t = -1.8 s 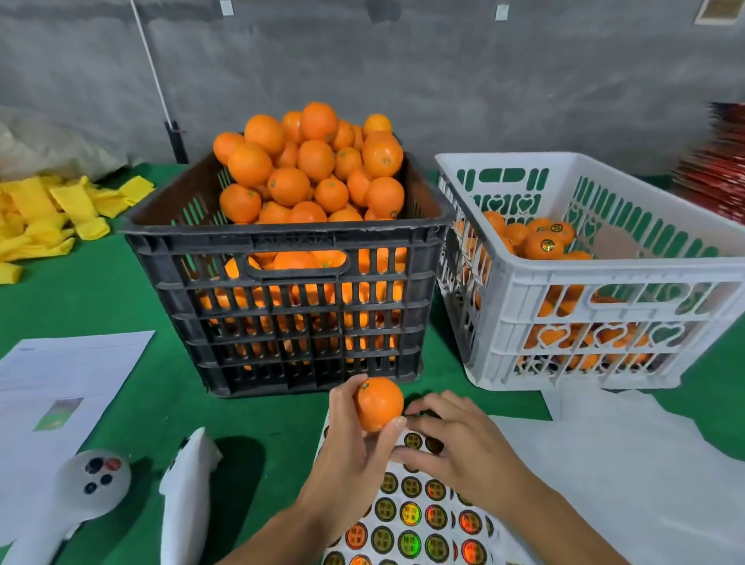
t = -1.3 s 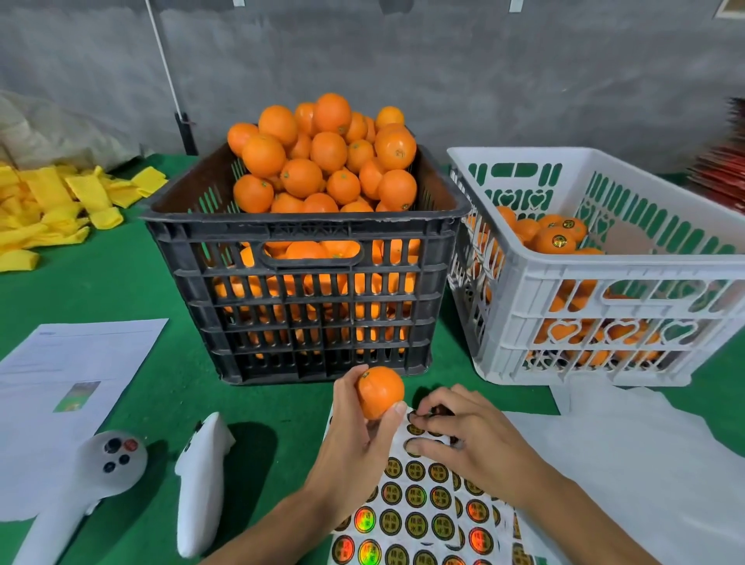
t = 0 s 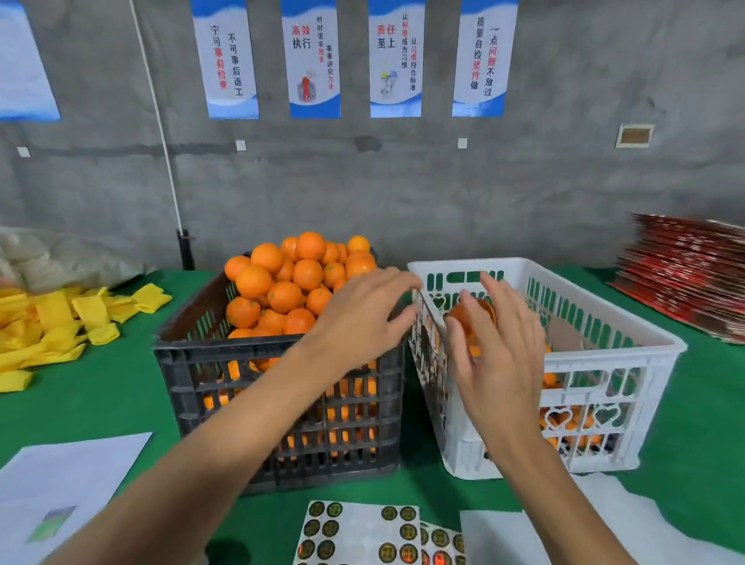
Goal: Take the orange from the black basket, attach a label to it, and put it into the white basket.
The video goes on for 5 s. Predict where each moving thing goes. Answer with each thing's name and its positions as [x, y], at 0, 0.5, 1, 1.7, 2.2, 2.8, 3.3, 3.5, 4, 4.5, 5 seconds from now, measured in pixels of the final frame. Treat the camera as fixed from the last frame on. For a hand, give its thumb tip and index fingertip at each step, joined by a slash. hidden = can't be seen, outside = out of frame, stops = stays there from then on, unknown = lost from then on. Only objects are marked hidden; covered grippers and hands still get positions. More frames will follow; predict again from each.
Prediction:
orange: [470, 319] [544, 343] hidden hidden hidden hidden hidden hidden hidden hidden hidden
orange: hidden hidden hidden [350, 458] [344, 481] [343, 481] [343, 482] [343, 483] [351, 470] [476, 315] hidden
sheet of round holographic stickers: [355, 548] [355, 548] [355, 548] [355, 548] outside outside outside outside stops
right hand: [456, 325]/[471, 299] [393, 406]/[399, 386] [397, 419]/[394, 406] [367, 479]/[364, 446] [372, 526]/[379, 490] [371, 526]/[379, 494] [378, 509]/[379, 500] [387, 498]/[384, 504] [351, 499]/[367, 463] [463, 310]/[478, 281] [410, 393]/[401, 373]

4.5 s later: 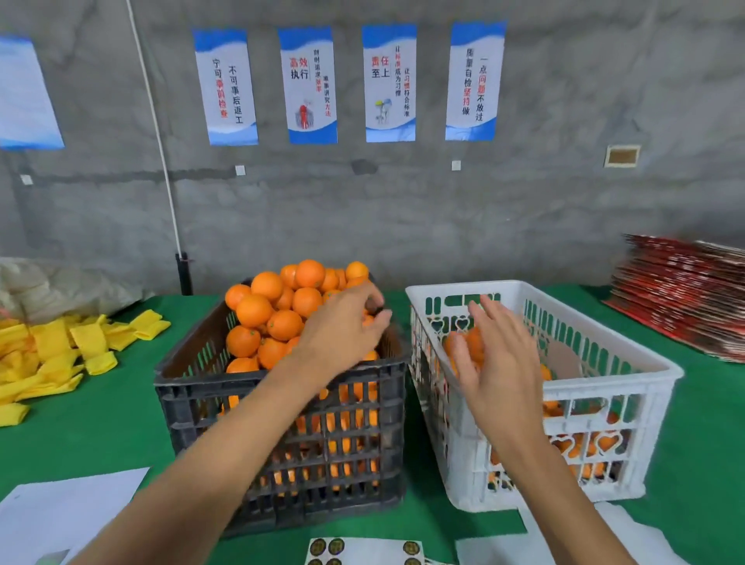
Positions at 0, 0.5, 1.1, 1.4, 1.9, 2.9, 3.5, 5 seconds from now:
orange: hidden hidden [378, 469] [365, 520] [359, 518] [364, 523] [372, 529] hidden
sheet of round holographic stickers: [364, 553] [364, 553] [364, 553] [364, 553] outside outside outside outside
left hand: [387, 310]/[379, 304] [333, 400]/[339, 379] [400, 488]/[380, 436] [377, 523]/[370, 499] [368, 514]/[363, 493] [375, 520]/[364, 493] [397, 543]/[375, 492] unknown
right hand: [461, 340]/[475, 311] [411, 425]/[403, 404] [386, 516]/[396, 465] outside/[378, 556] outside outside [415, 500]/[413, 507] [403, 461]/[393, 448]

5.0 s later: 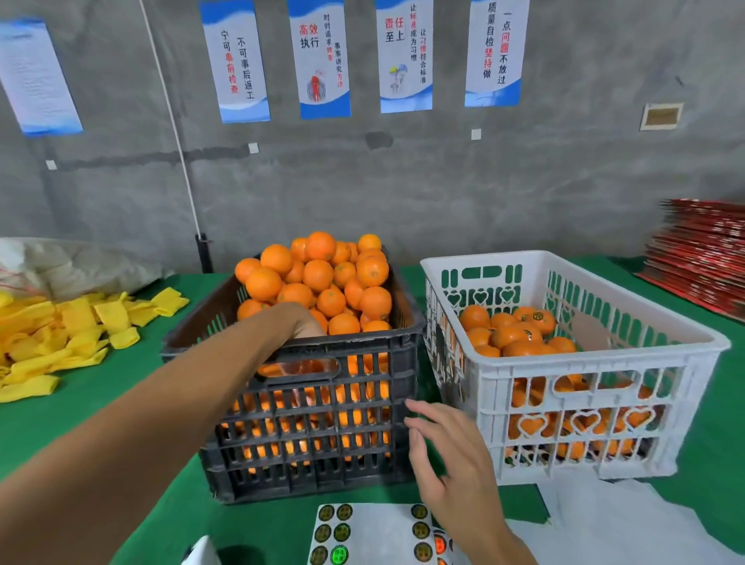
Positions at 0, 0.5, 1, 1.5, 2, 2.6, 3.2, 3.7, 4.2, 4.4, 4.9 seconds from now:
orange: hidden hidden hidden [376, 395] [368, 484] [373, 486] [376, 496] [373, 490] [467, 303] hidden hidden
sheet of round holographic stickers: [370, 539] [370, 539] [370, 539] [370, 539] [370, 539] outside [334, 557] stops
round holographic sticker: hidden hidden hidden hidden hidden [409, 529] [393, 490] [389, 481] [489, 295] hidden hidden
right hand: [415, 435]/[405, 421] [420, 448]/[410, 433] [415, 451]/[404, 440] [426, 439]/[411, 423] outside/[396, 516] [409, 536]/[400, 530] [390, 492]/[394, 493] [370, 530]/[392, 478] [471, 341]/[501, 298] [479, 328]/[482, 303] [392, 453]/[383, 454]

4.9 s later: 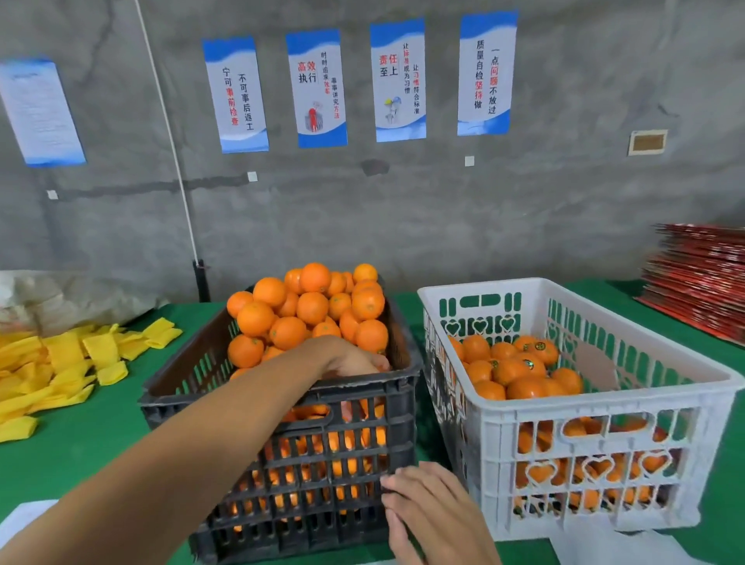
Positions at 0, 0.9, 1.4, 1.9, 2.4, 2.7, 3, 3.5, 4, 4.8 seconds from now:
orange: hidden outside [374, 546] [353, 549] [357, 551] [373, 561] [370, 529] [497, 378] hidden hidden
orange: [371, 335] [371, 335] [371, 335] [371, 335] [371, 335] [371, 335] [371, 335] [371, 335] [371, 335] [340, 344]
round holographic sticker: hidden hidden outside outside outside [396, 543] hidden hidden hidden hidden
left hand: [377, 399]/[383, 378] outside/[390, 524] [385, 558]/[373, 523] [350, 547]/[356, 539] [356, 554]/[358, 536] outside/[373, 532] [397, 559]/[369, 485] [390, 327]/[397, 300] [365, 377]/[381, 366] [349, 362]/[357, 360]
right hand: [389, 511]/[380, 511] [439, 554]/[436, 545] [432, 545]/[427, 530] outside outside [395, 543]/[397, 547] [380, 561]/[386, 515] [478, 374]/[487, 341] [409, 503]/[399, 497] [418, 514]/[405, 514]

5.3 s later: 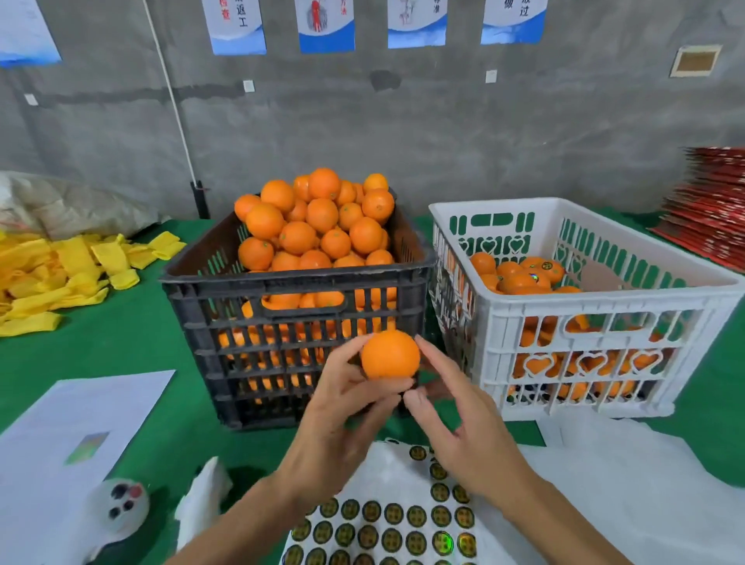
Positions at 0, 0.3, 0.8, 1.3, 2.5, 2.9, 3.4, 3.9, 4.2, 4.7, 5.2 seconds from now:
orange: [390, 356] [375, 430] [367, 427] [368, 428] [491, 286] [501, 290] [501, 290] [501, 290] [501, 290] hidden hidden
orange: hidden hidden hidden hidden hidden hidden hidden [373, 218] [335, 383] [310, 439] [301, 435]
sheet of round holographic stickers: [378, 509] [378, 509] [387, 501] [381, 511] [360, 512] [360, 512] [360, 512] [360, 512] [360, 512] [360, 512] [348, 520]
left hand: [398, 405]/[412, 376] [402, 435]/[382, 395] [385, 425]/[369, 399] [383, 423]/[367, 398] [453, 320]/[485, 253] [366, 240]/[371, 230] [377, 297]/[373, 301] [393, 230]/[374, 188] [350, 404]/[326, 356] [304, 427]/[300, 419] [290, 425]/[293, 418]
right hand: [410, 397]/[414, 338] [415, 447]/[409, 417] [401, 458]/[397, 450] [403, 465]/[402, 454] [474, 316]/[525, 256] [428, 356]/[416, 328] [367, 417]/[368, 401] [394, 363]/[392, 322] [363, 435]/[350, 404] [325, 507]/[337, 449] [320, 519]/[325, 465]

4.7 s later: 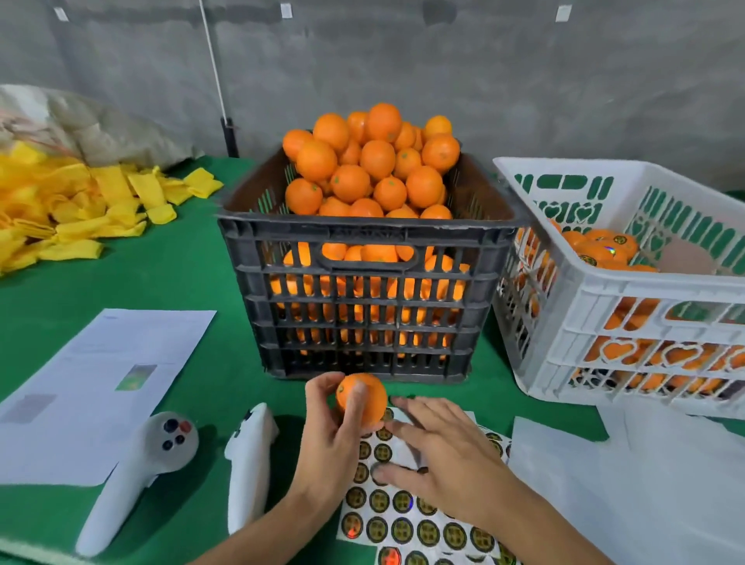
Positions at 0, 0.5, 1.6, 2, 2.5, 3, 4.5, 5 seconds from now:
orange: [361, 398] [352, 394] [365, 402] [367, 403] [364, 401] [452, 264] hidden hidden
orange: hidden hidden hidden hidden hidden hidden [422, 223] [407, 318]
sheet of round holographic stickers: [402, 478] [393, 481] [420, 494] [427, 494] [519, 458] stops
left hand: [356, 387]/[350, 377] [343, 383]/[343, 376] [365, 394]/[360, 382] [366, 395]/[362, 383] [368, 395]/[362, 381] [465, 260]/[444, 234] [426, 238]/[440, 230] [430, 345]/[398, 310]
right hand: [375, 468]/[382, 409] [370, 479]/[370, 424] [378, 443]/[370, 429] [384, 426]/[380, 430] [388, 403]/[377, 381] [455, 298]/[482, 253] [452, 358]/[444, 350] [408, 399]/[391, 385]

